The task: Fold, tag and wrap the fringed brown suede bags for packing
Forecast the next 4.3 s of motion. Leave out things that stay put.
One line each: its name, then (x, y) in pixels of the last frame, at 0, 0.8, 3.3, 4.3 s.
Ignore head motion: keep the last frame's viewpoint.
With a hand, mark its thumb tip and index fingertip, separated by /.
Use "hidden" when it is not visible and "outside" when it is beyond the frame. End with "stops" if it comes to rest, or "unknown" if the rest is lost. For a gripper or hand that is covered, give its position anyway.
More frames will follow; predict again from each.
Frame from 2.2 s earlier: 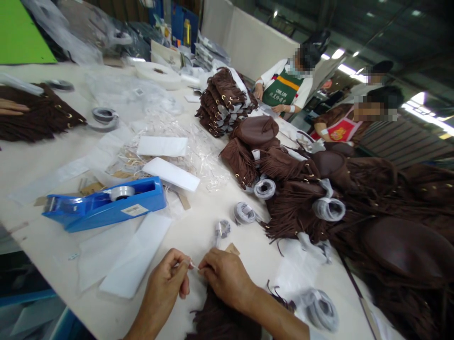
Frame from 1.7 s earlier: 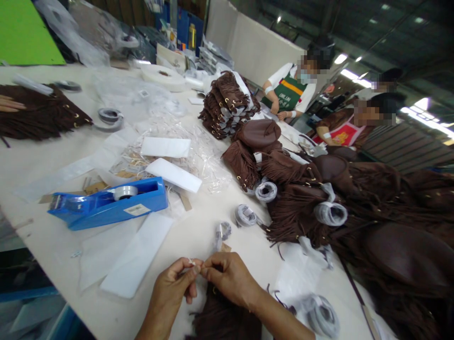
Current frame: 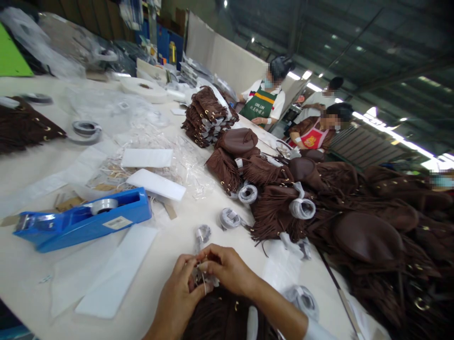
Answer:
fringed brown suede bag: (226, 319) (226, 319) outside outside
brown paper hang tag with string: (199, 275) (198, 265) hidden (181, 289)
left hand: (207, 283)/(204, 261) (204, 265)/(206, 264) (234, 311)/(229, 284) (254, 327)/(256, 328)
right hand: (204, 268)/(198, 262) (215, 274)/(210, 250) (318, 317)/(307, 306) (305, 334)/(296, 316)

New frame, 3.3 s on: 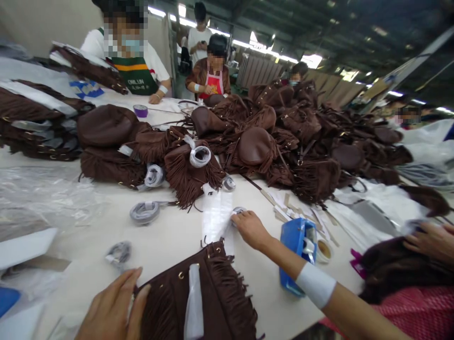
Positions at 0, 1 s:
fringed brown suede bag: (199, 302) (210, 306)
left hand: (157, 288)/(154, 269) (184, 280)/(193, 275)
right hand: (240, 223)/(234, 221) (226, 245)/(221, 238)

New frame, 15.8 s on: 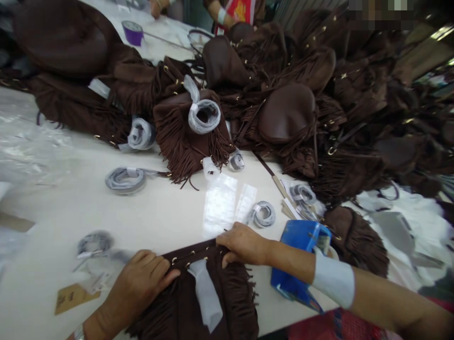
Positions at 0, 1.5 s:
fringed brown suede bag: (197, 295) (199, 324)
left hand: (174, 270)/(164, 276) (198, 331)/(192, 312)
right hand: (219, 265)/(222, 250) (215, 322)/(220, 296)

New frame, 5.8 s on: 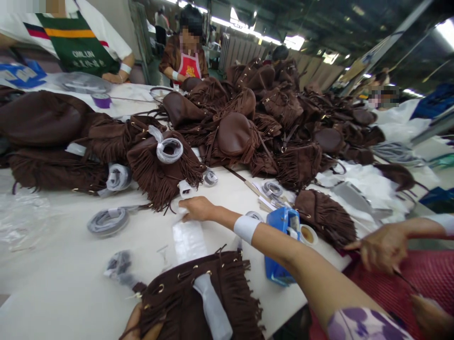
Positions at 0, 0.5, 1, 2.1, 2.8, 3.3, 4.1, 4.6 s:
fringed brown suede bag: hidden hidden hidden (208, 304) (201, 316) (197, 334) (193, 303) (195, 287)
long white wrapping sheet: (189, 238) (189, 238) (188, 237) outside outside outside outside outside
right hand: (184, 221)/(182, 211) (183, 220)/(182, 210) (183, 221)/(181, 209) (227, 269)/(219, 254) outside/(233, 339) outside (223, 303)/(222, 293) (220, 285)/(220, 276)

